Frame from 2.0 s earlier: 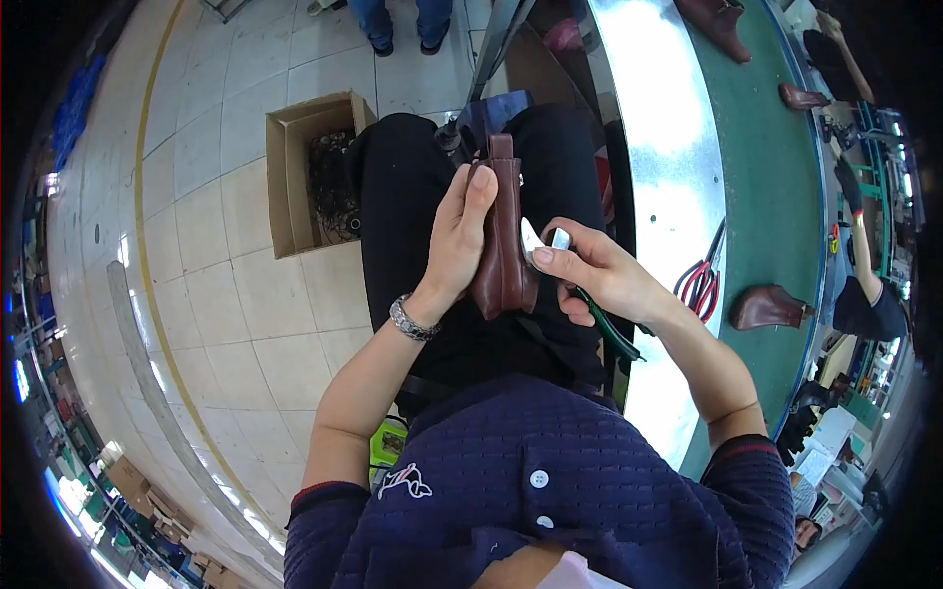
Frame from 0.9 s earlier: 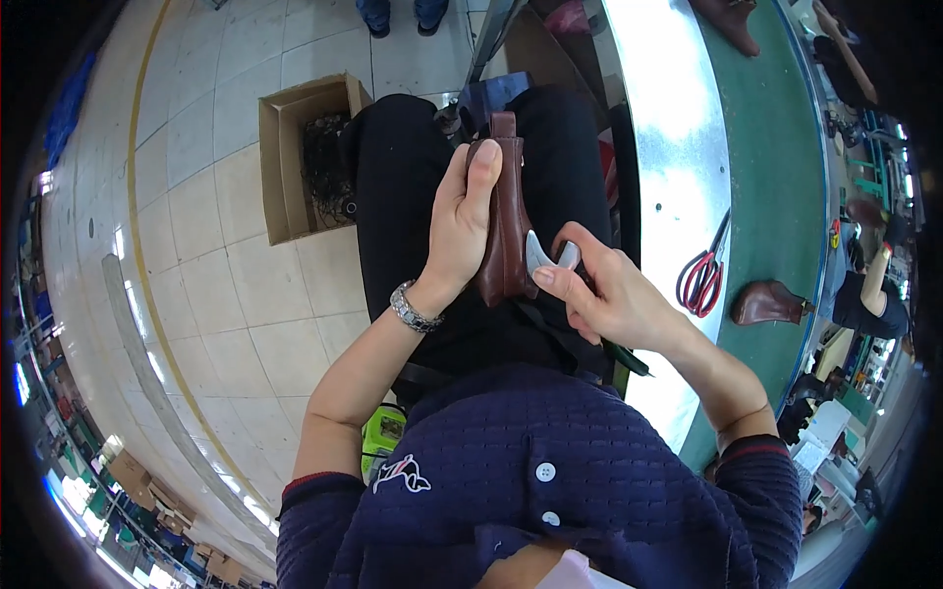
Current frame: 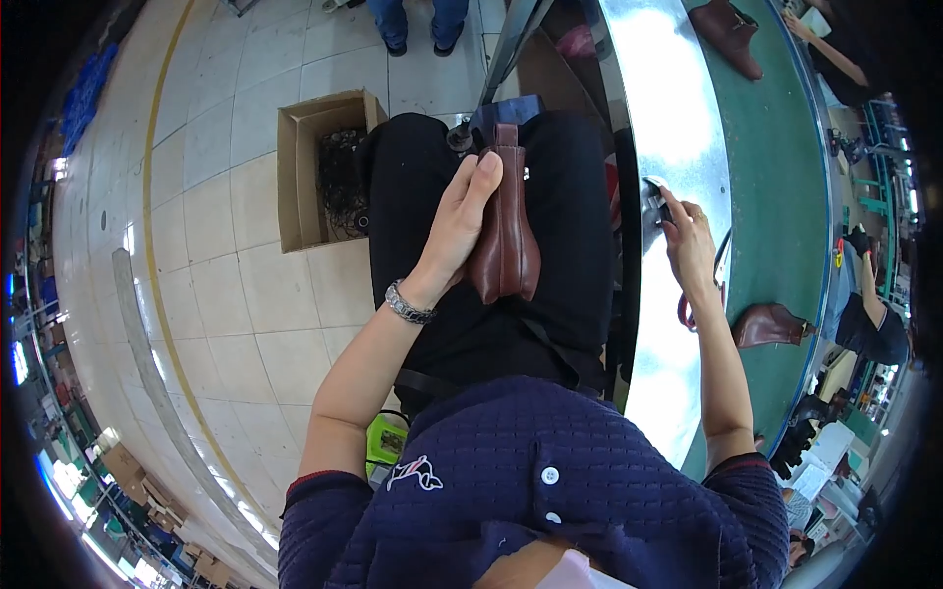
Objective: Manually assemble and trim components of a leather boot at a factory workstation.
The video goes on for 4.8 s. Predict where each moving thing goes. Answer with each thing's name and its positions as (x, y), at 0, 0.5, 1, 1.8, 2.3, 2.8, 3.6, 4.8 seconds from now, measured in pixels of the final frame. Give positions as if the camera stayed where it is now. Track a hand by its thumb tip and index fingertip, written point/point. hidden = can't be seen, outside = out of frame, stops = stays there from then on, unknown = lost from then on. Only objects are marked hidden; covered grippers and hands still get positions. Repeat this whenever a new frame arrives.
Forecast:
brown leather ankle boot: (507, 224) (508, 247) (511, 234) (489, 242) (509, 249) (547, 279) (548, 258) (712, 239)
green-handled lasting pliers: (660, 211) (673, 226) stops
left hand: (489, 158)/(507, 183) (496, 179)/(508, 197) (491, 170)/(511, 188) (510, 308)/(475, 236) (489, 277)/(469, 212) (541, 317)/(578, 207) (575, 244)/(545, 189) (657, 375)/(694, 363)
right hand: (667, 219)/(665, 190) (509, 284)/(535, 275) (529, 258)/(537, 241) (473, 180)/(485, 170) (513, 177)/(523, 200) (599, 376)/(600, 332) (591, 269)/(601, 209) (763, 189)/(712, 150)

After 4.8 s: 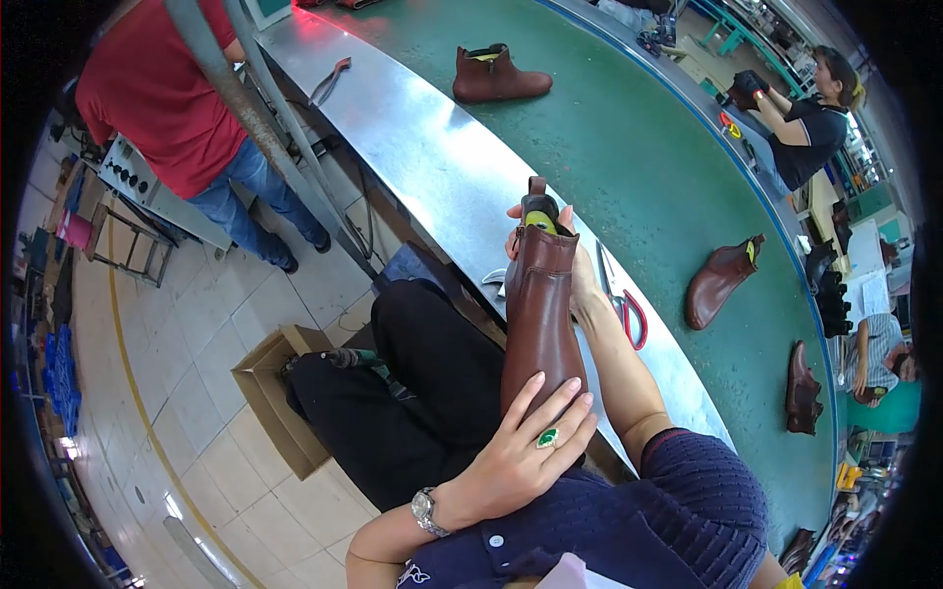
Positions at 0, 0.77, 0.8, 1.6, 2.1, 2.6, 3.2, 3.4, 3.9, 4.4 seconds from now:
brown leather ankle boot: (541, 309) (673, 218) (670, 220) (666, 256) stops
brown leather ankle boot: (498, 78) (498, 78) (498, 78) (510, 82) (463, 164) (374, 416) (335, 429) (353, 424) (368, 404) (362, 410)
green-handled lasting pliers: (497, 280) (497, 280) (497, 280) (497, 280) (497, 280) (497, 280) (534, 293) (533, 284) (340, 375) (319, 374)
thin black tie strap: hidden hidden hidden hidden hidden hidden (303, 443) (325, 399) (345, 375) (344, 373)
left hand: (569, 448)/(592, 420) (429, 394)/(422, 366) (426, 392)/(418, 365) (386, 420)/(375, 405) (412, 400)/(357, 330) (426, 461)/(347, 387) (314, 451)/(316, 431) (329, 410)/(336, 397) (321, 390)/(308, 359) (308, 352)/(310, 328)
right hand: (571, 206)/(511, 215) (702, 173)/(706, 178) (695, 178)/(705, 184) (460, 79)/(475, 70) (483, 44)/(484, 71) (316, 362)/(327, 370) (558, 307)/(552, 272) (551, 298)/(555, 272) (389, 383)/(368, 337) (349, 376)/(344, 335)

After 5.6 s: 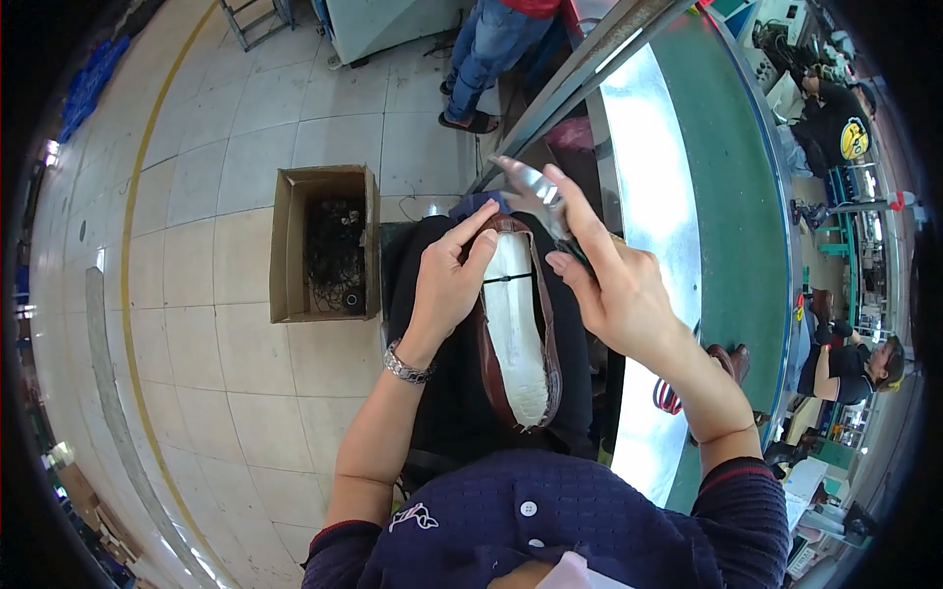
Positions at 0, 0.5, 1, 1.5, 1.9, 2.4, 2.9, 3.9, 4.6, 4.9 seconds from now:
brown leather ankle boot: (517, 324) (511, 321) (518, 293) (531, 333) (528, 347) (537, 338) (531, 348) (520, 343) (523, 355) (520, 346)
green-handled lasting pliers: (557, 224) (544, 242) (657, 275) (684, 300) (684, 300) (672, 315) (631, 388) (606, 391) (604, 396) (595, 401)
thin black tie strap: (508, 277) (500, 270) (514, 355) (522, 422) hidden hidden hidden hidden hidden hidden
left hand: (490, 235)/(491, 209) (514, 319)/(463, 263) (527, 383)/(486, 278) (517, 396)/(488, 264) (542, 313)/(525, 287) (550, 295)/(529, 293) (539, 308)/(524, 301) (522, 293)/(519, 294) (527, 313)/(518, 309) (524, 296)/(509, 309)
right hand: (557, 258)/(561, 168) (555, 259)/(528, 193) (647, 301)/(659, 268) (568, 375)/(557, 314) (628, 282)/(641, 259) (649, 306)/(640, 291) (572, 382)/(597, 421) (565, 366)/(557, 383) (556, 392)/(557, 396) (551, 381)/(567, 372)

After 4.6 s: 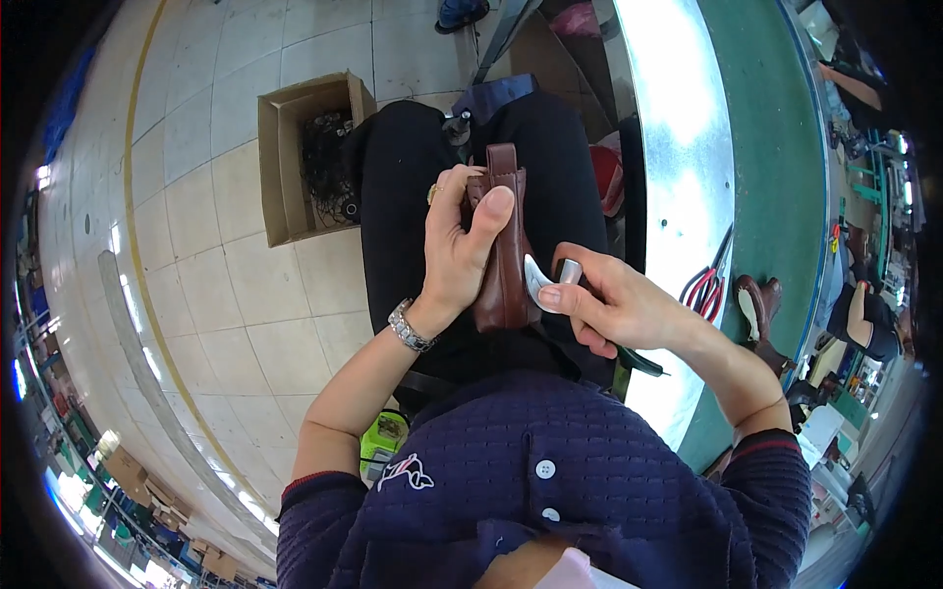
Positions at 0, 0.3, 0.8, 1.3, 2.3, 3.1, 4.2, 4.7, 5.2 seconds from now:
brown leather ankle boot: (504, 250) (500, 240) (501, 242) (505, 258) (507, 219) (507, 240) (484, 175) (444, 207) (466, 210)
green-handled lasting pliers: (584, 311) (569, 310) (574, 333) (589, 317) (583, 313) (585, 285) (674, 223) (667, 185) (667, 185)
thin black tie strap: hidden hidden hidden hidden hidden hidden hidden (386, 140) (443, 149)
left hand: (501, 195)/(498, 194) (496, 175)/(487, 195) (492, 175)/(488, 193) (500, 199)/(495, 202) (498, 138)/(491, 175) (502, 171)/(494, 192) (431, 143)/(507, 155) (397, 142)/(459, 160) (408, 165)/(454, 163)
right hand: (542, 297)/(550, 302) (536, 283)/(563, 272) (541, 286)/(551, 289) (540, 293)/(554, 281) (554, 260)/(560, 275) (544, 277)/(559, 265) (682, 255)/(702, 232) (657, 225)/(672, 206) (695, 304)/(711, 307)

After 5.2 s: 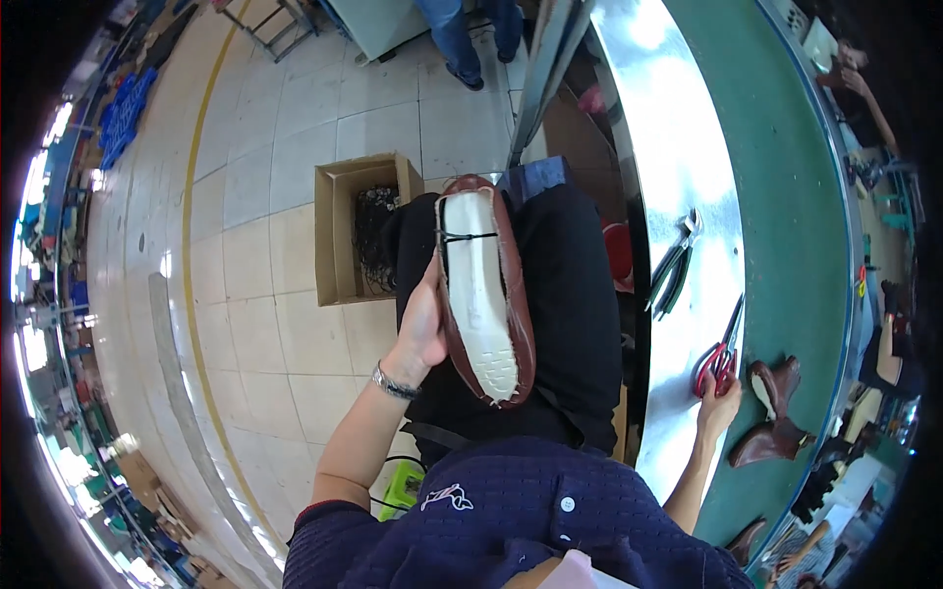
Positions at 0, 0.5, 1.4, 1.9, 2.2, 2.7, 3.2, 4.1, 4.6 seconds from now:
brown leather ankle boot: (483, 292) (487, 291) (492, 287) (492, 287) (492, 287) (492, 287) (488, 287) (543, 259) (591, 187)
green-handled lasting pliers: (673, 262) (673, 262) (673, 262) (673, 262) (675, 261) (673, 268) (535, 245) (611, 137) (669, 237)
red-handled scissors: (722, 353) (584, 347) (720, 326) (714, 365) stops
thin black tie strap: (469, 237) (482, 233) (459, 231) (432, 255) (339, 326) hidden hidden hidden hidden
left hand: (439, 250)/(479, 249) (465, 286)/(459, 263) (457, 239)/(452, 234) (435, 249)/(433, 251) (306, 349)/(314, 327) (310, 214)/(291, 206) (463, 195)/(466, 181) (608, 270)/(604, 233) (597, 155)/(579, 155)
right hand: (712, 373)/(729, 375) (631, 407)/(567, 370) (708, 345)/(721, 340) (696, 305)/(718, 295) (679, 264)/(708, 261) (676, 264)/(674, 238) (559, 261)/(554, 199) (616, 164)/(628, 102) (650, 254)/(652, 204)

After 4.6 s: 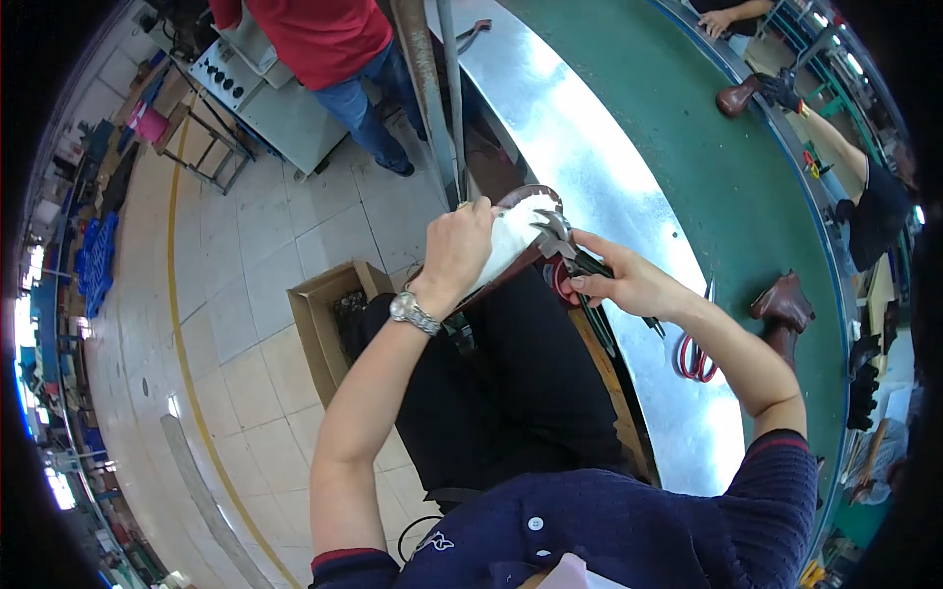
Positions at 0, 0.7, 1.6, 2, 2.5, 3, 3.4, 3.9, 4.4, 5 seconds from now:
brown leather ankle boot: (501, 247) (493, 263) (479, 263) (475, 265) (478, 262) (471, 269) (462, 272) (456, 274) (464, 312) (428, 379)
green-handled lasting pliers: (582, 262) (544, 257) (542, 223) (516, 221) (502, 238) (479, 257) (466, 257) (451, 268) (514, 257) (428, 397)
left hand: (502, 214)/(489, 220) (505, 293)/(486, 233) (510, 282)/(493, 233) (508, 279)/(491, 239) (508, 278)/(486, 233) (484, 288)/(465, 249) (485, 284)/(472, 254) (451, 304)/(435, 269) (461, 331)/(413, 265) (411, 385)/(415, 376)
right hand: (574, 283)/(567, 235) (552, 281)/(533, 234) (550, 234)/(534, 181) (544, 240)/(495, 182) (547, 256)/(500, 201) (533, 267)/(480, 216) (515, 274)/(469, 214) (498, 284)/(449, 223) (557, 256)/(520, 191) (496, 391)/(452, 345)

